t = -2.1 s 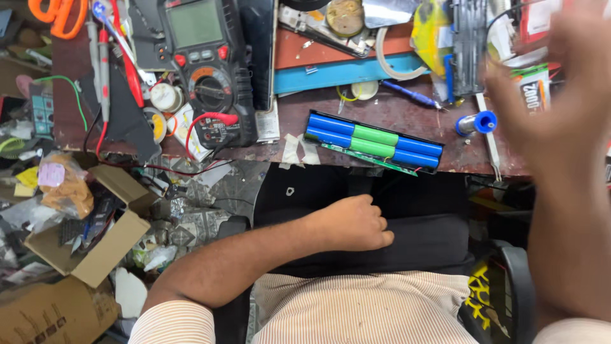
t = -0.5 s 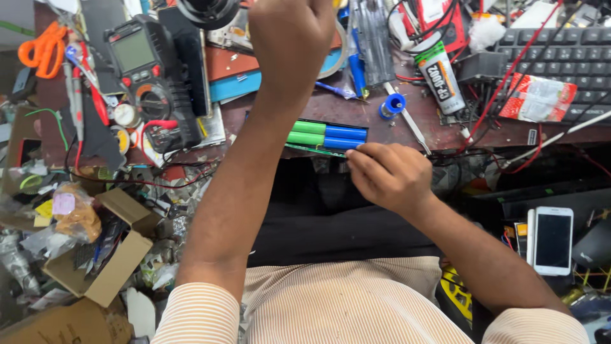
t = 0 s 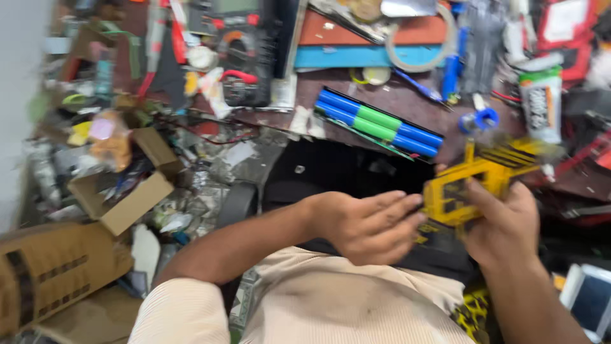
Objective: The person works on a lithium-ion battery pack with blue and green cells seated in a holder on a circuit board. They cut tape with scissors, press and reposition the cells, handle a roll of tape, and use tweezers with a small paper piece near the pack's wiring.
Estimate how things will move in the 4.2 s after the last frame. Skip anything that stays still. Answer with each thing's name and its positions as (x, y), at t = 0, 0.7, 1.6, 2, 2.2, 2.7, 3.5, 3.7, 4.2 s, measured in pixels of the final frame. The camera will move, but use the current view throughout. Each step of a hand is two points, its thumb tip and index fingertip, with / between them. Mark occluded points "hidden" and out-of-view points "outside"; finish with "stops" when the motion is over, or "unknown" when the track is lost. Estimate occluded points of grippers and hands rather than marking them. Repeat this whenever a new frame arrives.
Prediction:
orange-handled scissors: hidden hidden hidden hidden (67, 10) (377, 229) (519, 211) (442, 243) (351, 180)
yellow and black printed plastic sheet: (482, 182) (383, 193) (366, 211) (337, 213) (333, 217) (381, 205) (376, 203) (385, 195) (330, 152)
left hand: (413, 239)/(414, 225) (379, 169)/(377, 155) unknown
right hand: (478, 181)/(461, 152) (399, 219)/(402, 221) (404, 210)/(400, 199) (370, 214)/(363, 199) (369, 215)/(363, 201) (396, 212)/(392, 198) (574, 204)/(541, 190) (461, 224)/(445, 229) (387, 223)/(389, 200)

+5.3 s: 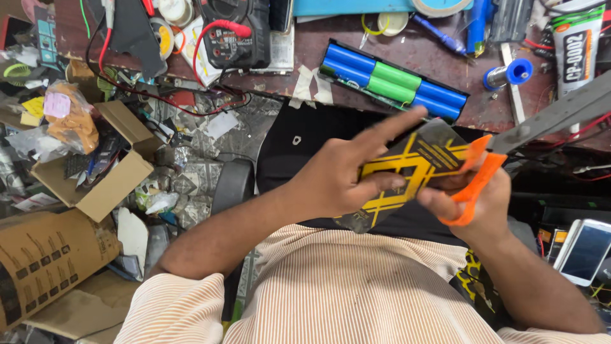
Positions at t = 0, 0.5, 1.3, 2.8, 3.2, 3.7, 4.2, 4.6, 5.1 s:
orange-handled scissors: (501, 145) (542, 131) (388, 187) (387, 184) (387, 179) (395, 175) (395, 180) (394, 177) (384, 174)
yellow and black printed plastic sheet: (406, 176) (446, 160) (392, 76) (391, 73) (385, 65) (377, 69) (323, 76) (317, 106) (325, 119)
left hand: (401, 183)/(408, 105) (408, 189)/(410, 189) (365, 145)/(361, 112) (351, 146)/(323, 72) (353, 141)/(330, 75) (369, 135)/(362, 96) (334, 113)/(333, 103) (335, 132)/(351, 118) (347, 138)/(356, 123)
right hand: (426, 196)/(448, 153) (483, 170)/(490, 146) (404, 262)/(372, 200) (392, 249)/(381, 204) (380, 233)/(390, 204) (393, 232)/(397, 203) (403, 245)/(385, 201) (394, 246)/(380, 192) (382, 242)/(370, 186)

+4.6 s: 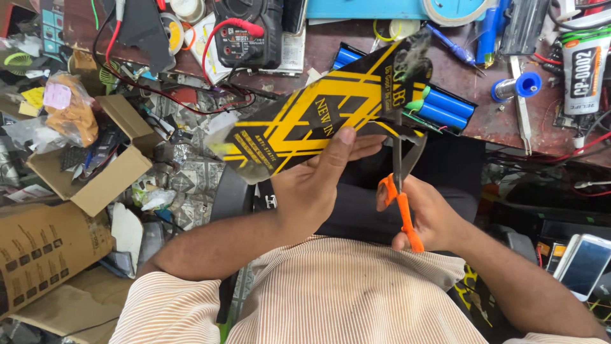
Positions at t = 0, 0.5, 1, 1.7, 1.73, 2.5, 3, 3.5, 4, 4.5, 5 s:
orange-handled scissors: (398, 183) (388, 180) (393, 155) (383, 154) (379, 158) (378, 167) (463, 153) (443, 153) (434, 152) (433, 149) (465, 134)
yellow and black printed plastic sheet: (327, 110) (333, 123) (356, 102) (309, 73) (287, 68) outside stops
left hand: (343, 136)/(360, 123) (355, 143)/(364, 128) (372, 125)/(379, 114) (340, 91)/(342, 83) (324, 86)/(327, 79) outside (367, 38)/(369, 34) (360, 43)/(362, 34) (363, 32)/(374, 23) (364, 53)/(377, 26) (366, 53)/(376, 25)
right hand: (396, 253)/(384, 198) (384, 248)/(373, 191) (393, 213)/(381, 182) (394, 207)/(374, 184) (392, 212)/(372, 189) (390, 225)/(376, 198) (441, 200)/(426, 173) (435, 218)/(406, 176) (429, 216)/(401, 174) (426, 211)/(401, 171) (456, 198)/(428, 155)

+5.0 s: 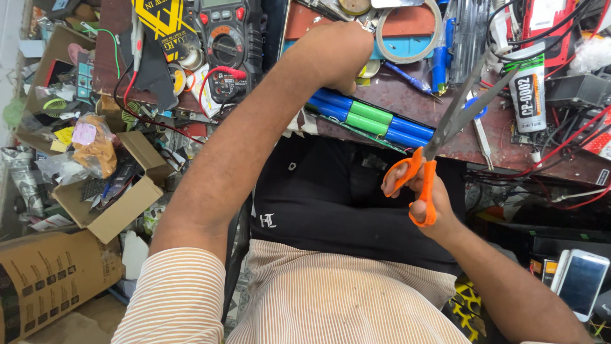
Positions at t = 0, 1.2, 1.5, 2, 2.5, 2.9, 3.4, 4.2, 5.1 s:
orange-handled scissors: (429, 153) (452, 66) (415, 37) (424, 29) (422, 26) (432, 29) (427, 25) (460, 38) (403, 47)
left hand: (342, 87)/(348, 64) (351, 89)/(354, 63) (352, 89)/(357, 75) (353, 83)/(357, 72) (354, 85)/(357, 65) (352, 85)/(360, 75) (357, 89)/(360, 64) (356, 79)/(362, 59) (351, 91)/(366, 71)
right hand: (422, 211)/(401, 174) (407, 106)/(434, 86) (383, 77)/(397, 72) (390, 54)/(394, 66) (388, 53)/(388, 69) (400, 51)/(401, 63) (395, 51)/(394, 65) (416, 77)/(431, 71) (376, 94)/(401, 71)

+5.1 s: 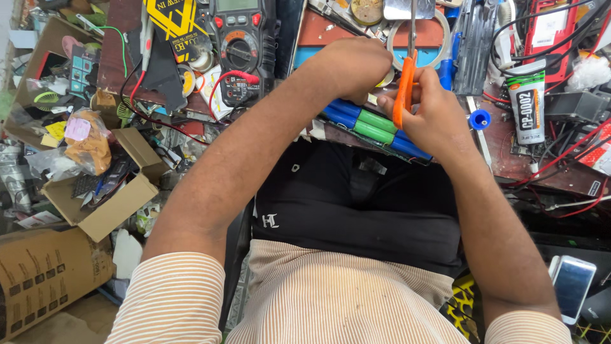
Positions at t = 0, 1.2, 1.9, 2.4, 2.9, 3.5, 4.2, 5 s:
orange-handled scissors: (411, 57) (382, 207) (370, 211) (369, 219) (375, 226) (374, 233) (370, 234) (369, 234)
small yellow and black strip: (373, 98) (364, 175) (362, 170) (365, 173) (366, 183) (367, 191) (364, 190) (363, 189)
left hand: (357, 97)/(372, 79) (353, 176)/(358, 170) (353, 174)/(356, 152) (354, 179)/(348, 158) (360, 191)/(356, 161) (357, 195)/(358, 165) (349, 195)/(372, 175) (348, 192)/(372, 180)
right hand: (382, 102)/(407, 81) (369, 251)/(372, 226) (373, 256)/(362, 235) (370, 261)/(364, 246) (393, 269)/(366, 259) (390, 281)/(355, 251) (378, 286)/(369, 267) (376, 286)/(367, 265)

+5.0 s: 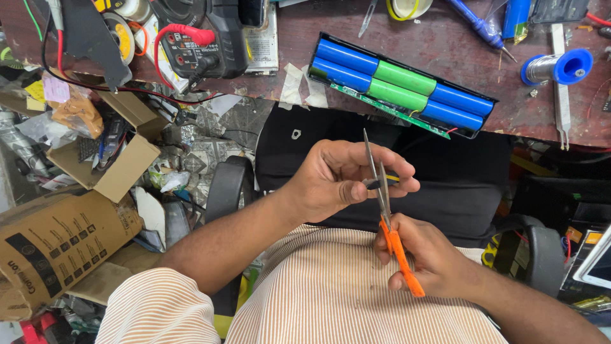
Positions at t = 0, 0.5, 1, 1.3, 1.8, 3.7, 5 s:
small yellow and black strip: (380, 182) (382, 183) (380, 186) (375, 187) (372, 165) (352, 174) hidden
left hand: (360, 190)/(392, 166) (362, 193)/(391, 170) (360, 193)/(388, 173) (359, 196)/(382, 179) (356, 170)/(373, 159) (362, 158)/(365, 157) (384, 122)/(378, 117)
right hand: (394, 290)/(385, 249) (394, 288)/(385, 251) (389, 288)/(386, 255) (381, 286)/(389, 260) (378, 278)/(386, 257) (397, 140)/(425, 129) (426, 127)/(431, 103)

